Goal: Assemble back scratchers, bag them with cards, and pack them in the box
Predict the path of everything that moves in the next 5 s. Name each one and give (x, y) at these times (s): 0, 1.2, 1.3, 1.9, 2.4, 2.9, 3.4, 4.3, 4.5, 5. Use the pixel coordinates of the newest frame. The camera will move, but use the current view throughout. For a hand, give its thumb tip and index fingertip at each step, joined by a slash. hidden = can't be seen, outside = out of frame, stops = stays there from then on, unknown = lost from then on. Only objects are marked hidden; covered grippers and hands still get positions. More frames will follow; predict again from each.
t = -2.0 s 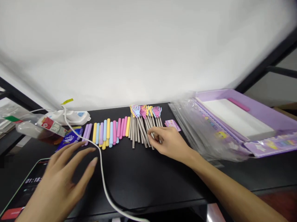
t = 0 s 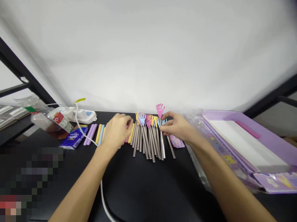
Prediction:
metal back scratcher rod with pink claw: (162, 129) (170, 127) (182, 115) (202, 117) (203, 119) (206, 119) (203, 124) (197, 130) (196, 131) (195, 137)
pink handle grip: hidden (139, 124) (146, 130) (155, 136) (154, 135) (157, 128) (153, 129) (145, 128) (145, 129) (147, 132)
left hand: (131, 122)/(132, 126) (137, 131)/(134, 134) (143, 135)/(143, 137) (150, 138)/(152, 141) (151, 135)/(149, 139) (151, 131)/(155, 128) (148, 123)/(152, 120) (145, 119)/(146, 118) (145, 119)/(144, 117) (148, 122)/(150, 119)
right hand: (160, 130)/(160, 121) (171, 121)/(170, 121) (183, 111)/(182, 111) (206, 112)/(204, 115) (208, 113)/(208, 116) (212, 113)/(210, 118) (206, 120)/(209, 124) (194, 118)/(190, 128) (193, 118)/(189, 128) (190, 121)/(187, 134)

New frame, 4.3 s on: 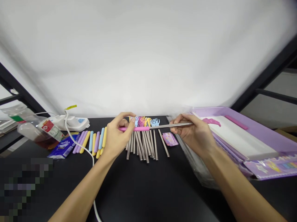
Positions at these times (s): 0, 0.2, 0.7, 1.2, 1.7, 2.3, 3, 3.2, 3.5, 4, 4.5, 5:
metal back scratcher rod with pink claw: (183, 125) (183, 126) (181, 131) (175, 121) (171, 135) (170, 135) (167, 139) (168, 140) (168, 140) (168, 142) (175, 139) (170, 139)
pink handle grip: (135, 129) (135, 129) (138, 133) (134, 129) (133, 138) (132, 138) (138, 141) (140, 142) (142, 143) (143, 144) (150, 144) (141, 138)
left hand: (135, 120)/(135, 119) (134, 120)/(134, 118) (138, 122)/(140, 120) (137, 123)/(137, 118) (140, 132)/(143, 126) (132, 116)/(139, 121) (139, 121)/(144, 127) (141, 122)/(146, 128) (144, 124)/(147, 130) (146, 127)/(149, 133) (160, 144)/(160, 140) (150, 142)/(153, 136)
right hand: (180, 115)/(177, 124) (179, 114)/(176, 124) (176, 117)/(174, 129) (191, 106)/(189, 110) (180, 115)/(189, 132) (184, 110)/(176, 123) (174, 115)/(169, 128) (174, 115)/(170, 129) (173, 115)/(169, 130) (171, 117)/(167, 131) (175, 116)/(174, 127) (168, 142)/(170, 148)

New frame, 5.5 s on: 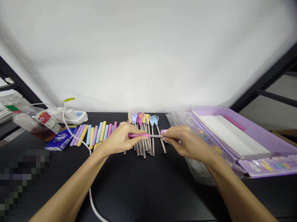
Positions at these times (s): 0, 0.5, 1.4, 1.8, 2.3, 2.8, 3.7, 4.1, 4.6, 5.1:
metal back scratcher rod with pink claw: (163, 136) (162, 137) (177, 115) (173, 117) (173, 115) (168, 118) (184, 117) (188, 116) (182, 117) (172, 120)
pink handle grip: (139, 136) (138, 136) (133, 124) (113, 130) (90, 129) (68, 134) (98, 118) (112, 119) (138, 120) (139, 125)
left hand: (149, 137)/(147, 144) (148, 139)/(147, 142) (143, 126)/(143, 122) (143, 126)/(141, 124) (132, 122)/(135, 121) (140, 125)/(142, 121) (142, 120)/(143, 116) (140, 120)/(141, 116) (140, 121)/(141, 116) (145, 124)/(146, 121)
right hand: (163, 138)/(166, 147) (159, 138)/(162, 148) (179, 114)/(181, 116) (176, 113)/(177, 115) (192, 106)/(193, 111) (224, 103)/(213, 111) (237, 105)/(226, 115) (225, 104)/(217, 115) (196, 107)/(195, 119) (170, 117)/(172, 119)

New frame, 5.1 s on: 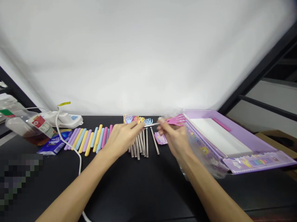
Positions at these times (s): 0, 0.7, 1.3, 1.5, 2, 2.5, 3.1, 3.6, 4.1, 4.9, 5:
metal back scratcher rod with pink claw: (163, 123) (164, 120) (170, 118) (172, 119) (172, 120) (165, 123) (168, 119) (168, 120) (176, 118) (170, 118) (168, 120)
pink handle grip: (134, 128) (98, 130) (86, 117) (85, 116) (109, 124) (134, 128) (125, 125) (98, 131) (87, 112) (131, 125) (129, 125)
left hand: (139, 126)/(140, 124) (139, 123)/(143, 119) (128, 119)/(131, 118) (129, 118)/(132, 117) (136, 123)/(136, 122) (143, 127)/(140, 126) (136, 125)/(134, 122) (138, 125)/(141, 122) (121, 114)/(125, 112) (139, 125)/(140, 121) (136, 125)/(137, 120)
right hand: (161, 119)/(163, 121) (182, 110)/(179, 118) (237, 113)/(222, 118) (239, 114)/(222, 119) (210, 108)/(193, 118) (167, 116)/(165, 121) (176, 113)/(174, 118) (203, 106)/(192, 117) (241, 114)/(222, 118) (183, 110)/(176, 117) (186, 110)/(183, 115)

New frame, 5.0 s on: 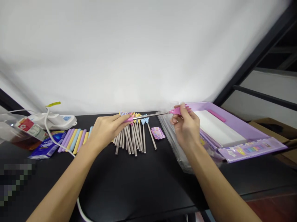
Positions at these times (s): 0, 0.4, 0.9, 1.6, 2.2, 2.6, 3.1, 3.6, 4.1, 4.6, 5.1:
metal back scratcher rod with pink claw: (162, 113) (158, 118) (155, 119) (165, 122) (161, 117) (135, 98) (126, 100) (140, 121) (145, 114) (139, 107) (123, 116)
pink handle grip: (123, 121) (134, 126) (130, 124) (144, 133) (143, 134) (139, 131) (139, 126) (170, 119) (177, 115) (167, 113) (150, 124)
clear plastic sleeve bag: hidden hidden hidden hidden hidden (138, 108) (126, 119) (105, 112) (106, 113) (109, 113) (114, 114)
left hand: (130, 121)/(131, 116) (142, 128)/(140, 125) (136, 126)/(137, 121) (151, 134)/(150, 131) (151, 133)/(150, 132) (139, 116)/(143, 119) (132, 114)/(136, 114) (119, 110)/(99, 98) (118, 110)/(99, 99) (123, 112)/(105, 101) (135, 116)/(126, 107)
right hand: (180, 102)/(177, 108) (158, 112)/(159, 115) (154, 120)/(155, 117) (192, 126)/(185, 122) (192, 124)/(185, 119) (148, 122)/(138, 121) (134, 126)/(132, 126) (161, 119)/(158, 120) (166, 114)/(165, 116) (160, 113)/(158, 116) (145, 122)/(151, 122)

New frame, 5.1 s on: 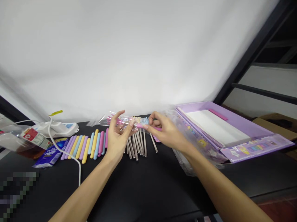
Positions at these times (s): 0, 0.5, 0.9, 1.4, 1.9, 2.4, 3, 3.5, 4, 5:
metal back scratcher rod with pink claw: (122, 121) (111, 119) (114, 113) (118, 110) (118, 110) (123, 106) (137, 141) (142, 148) (143, 152) (142, 154)
pink handle grip: (149, 128) (140, 127) (137, 132) (132, 134) (130, 132) (138, 132) (153, 173) (154, 181) (153, 183) (147, 182)
clear plastic sleeve bag: (114, 120) (104, 117) (123, 121) (125, 120) (124, 120) (128, 113) (147, 155) (150, 162) (149, 164) (146, 162)
small pink-purple printed card: (157, 138) (157, 138) (157, 138) (157, 138) (157, 138) (157, 138) (157, 138) (158, 135) (151, 120) (144, 118)
left hand: (134, 121)/(126, 112) (127, 117)/(121, 111) (141, 128)/(139, 119) (137, 130)/(128, 112) (136, 128)/(130, 117) (145, 140)/(136, 119) (132, 124)/(128, 119) (137, 128)/(135, 130) (140, 132)/(135, 118) (140, 133)/(139, 124)
right hand: (144, 126)/(150, 126) (151, 134)/(143, 125) (144, 143)/(151, 128) (139, 148)/(145, 136) (141, 150)/(141, 149) (144, 135)/(145, 134) (160, 174)/(166, 165) (158, 140)/(154, 129) (149, 126)/(150, 114) (144, 121)/(142, 123)

